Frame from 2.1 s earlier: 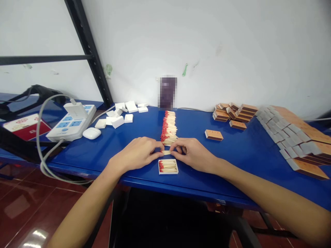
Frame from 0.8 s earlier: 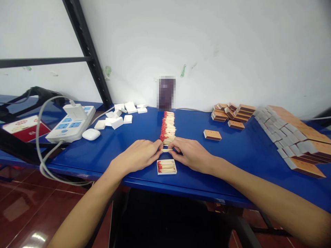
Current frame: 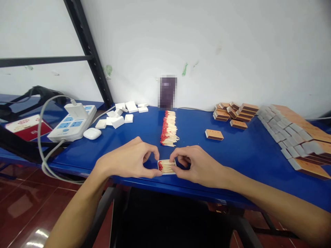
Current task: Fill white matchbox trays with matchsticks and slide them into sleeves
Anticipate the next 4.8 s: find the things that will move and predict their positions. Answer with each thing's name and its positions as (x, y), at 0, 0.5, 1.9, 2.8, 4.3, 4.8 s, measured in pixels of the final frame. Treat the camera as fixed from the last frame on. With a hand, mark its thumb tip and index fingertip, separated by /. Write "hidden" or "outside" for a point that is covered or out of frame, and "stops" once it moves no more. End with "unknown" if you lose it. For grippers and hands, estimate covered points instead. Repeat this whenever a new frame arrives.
orange matchbox sleeve: (215, 135) (215, 135) hidden (188, 163) (184, 156) (182, 158)
left hand: (161, 174)/(155, 163) (165, 177)/(160, 167) (166, 179)/(167, 157) (165, 169)/(169, 166) (163, 169)/(172, 168) (161, 169)/(171, 165)
right hand: (175, 167)/(174, 167) (168, 164)/(167, 163) (193, 138)/(188, 135) (194, 172)/(181, 155) (190, 164)/(180, 151) (188, 166)/(179, 153)

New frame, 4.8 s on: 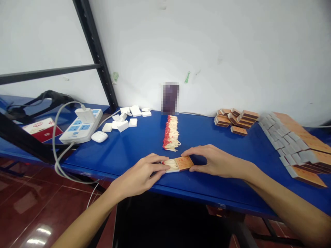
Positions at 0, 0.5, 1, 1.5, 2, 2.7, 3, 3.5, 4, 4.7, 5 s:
orange matchbox sleeve: (184, 163) (183, 167) (182, 166) (172, 179) (307, 166) (330, 170) hidden hidden hidden hidden hidden
white matchbox tray: (123, 126) (123, 126) (123, 126) (123, 126) (123, 126) (123, 126) (129, 128) (152, 157) (171, 167) stops
left hand: (164, 172)/(174, 169) (168, 171)/(172, 163) (166, 169)/(171, 157) (171, 190)/(170, 163) (164, 167)/(168, 160) (131, 135)/(130, 128) (134, 139)/(135, 132) (151, 166)/(159, 162) (165, 175)/(178, 176) (152, 147)/(150, 158) (150, 151)/(143, 162)
right hand: (190, 171)/(182, 158) (188, 176)/(180, 163) (186, 175)/(179, 161) (177, 187)/(168, 176) (316, 178)/(315, 165) (319, 177)/(311, 170) (243, 134)/(242, 136) (224, 122)/(223, 122) (195, 149)/(192, 144) (173, 152)/(170, 153) (175, 154)/(171, 157)

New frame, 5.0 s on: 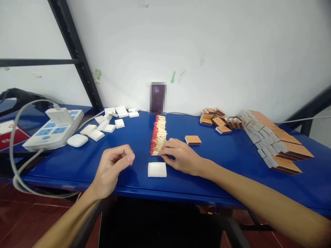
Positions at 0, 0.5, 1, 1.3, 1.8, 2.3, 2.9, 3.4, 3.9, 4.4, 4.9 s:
white matchbox tray: (157, 169) (157, 169) (157, 169) (157, 169) (157, 170) (155, 171) (159, 187) (156, 178) (156, 173) (157, 177) (158, 181)
left hand: (133, 153)/(126, 166) (139, 158)/(116, 162) (138, 155)/(134, 165) (137, 170)/(147, 168) (137, 169)/(147, 179) (148, 174)/(156, 162) (152, 195)/(155, 181) (149, 183)/(154, 174) (152, 185)/(154, 165) (151, 186)/(152, 173) (151, 190)/(153, 174)
right hand: (162, 155)/(158, 158) (163, 155)/(160, 156) (162, 158)/(162, 159) (163, 159)/(164, 162) (164, 158)/(166, 161) (165, 161)/(166, 165) (164, 157)/(164, 159) (163, 158)/(163, 160) (163, 159)/(165, 162) stops

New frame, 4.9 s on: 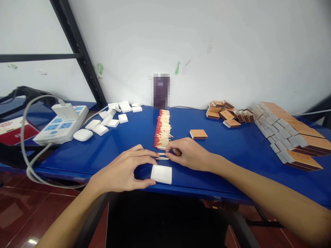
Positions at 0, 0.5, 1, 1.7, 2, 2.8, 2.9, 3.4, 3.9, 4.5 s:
right hand: (168, 154)/(169, 156) (167, 152)/(169, 155) (169, 150)/(168, 154) (167, 148)/(167, 152) (167, 149)/(167, 152) (170, 151)/(168, 154) (169, 151)/(168, 154) (170, 148)/(168, 150) (168, 149)/(166, 152) (167, 149)/(164, 152)

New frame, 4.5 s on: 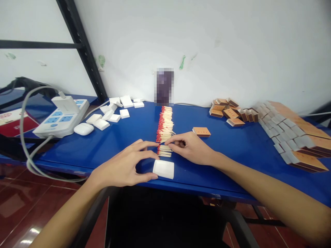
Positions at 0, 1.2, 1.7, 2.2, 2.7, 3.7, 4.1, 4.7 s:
white matchbox tray: (163, 169) (163, 168) (163, 166) (163, 166) (163, 166) (162, 164) (162, 161) (162, 166)
small bunch of matchsticks: (164, 151) (162, 152) (163, 151) (164, 151) (165, 152) (160, 165) (161, 164) (162, 170)
left hand: (156, 177)/(158, 163) (157, 176)/(158, 161) (157, 174)/(158, 161) (158, 174)/(159, 161) (157, 174)/(159, 161) (159, 171)/(157, 162) (154, 168)/(155, 157) (157, 174)/(156, 163)
right hand: (170, 145)/(165, 148) (164, 152)/(165, 153) (164, 152)/(161, 154) (166, 152)/(159, 153) (168, 152)/(163, 153) (165, 168)/(162, 170) (171, 154)/(168, 150) (174, 154)/(176, 156)

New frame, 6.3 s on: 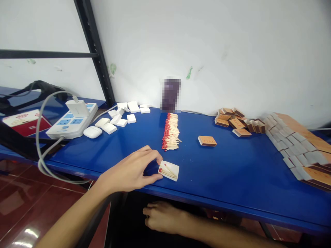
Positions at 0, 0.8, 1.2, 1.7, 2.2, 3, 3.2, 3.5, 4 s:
white matchbox tray: (169, 171) (168, 167) (167, 168) (167, 167) (168, 167) (169, 175) (168, 176) (169, 176) (169, 179)
small bunch of matchsticks: (167, 173) (168, 171) (167, 171) (166, 170) (167, 170) (168, 178) (167, 178) (167, 178) (168, 181)
small bunch of matchsticks: hidden hidden hidden hidden (170, 147) (171, 156) stops
left hand: (160, 175)/(159, 167) (163, 175)/(166, 168) (163, 175)/(165, 168) (161, 175)/(158, 164) (162, 174)/(166, 169) (162, 183)/(168, 162) (162, 183)/(168, 163) (162, 182)/(166, 169) (163, 186)/(167, 171)
right hand: (153, 222)/(154, 224) outside (177, 166)/(174, 169) (170, 167)/(172, 169) (177, 148)/(174, 148) (174, 159)/(173, 160) (176, 152)/(177, 155) (176, 149)/(179, 153) (178, 150)/(178, 154)

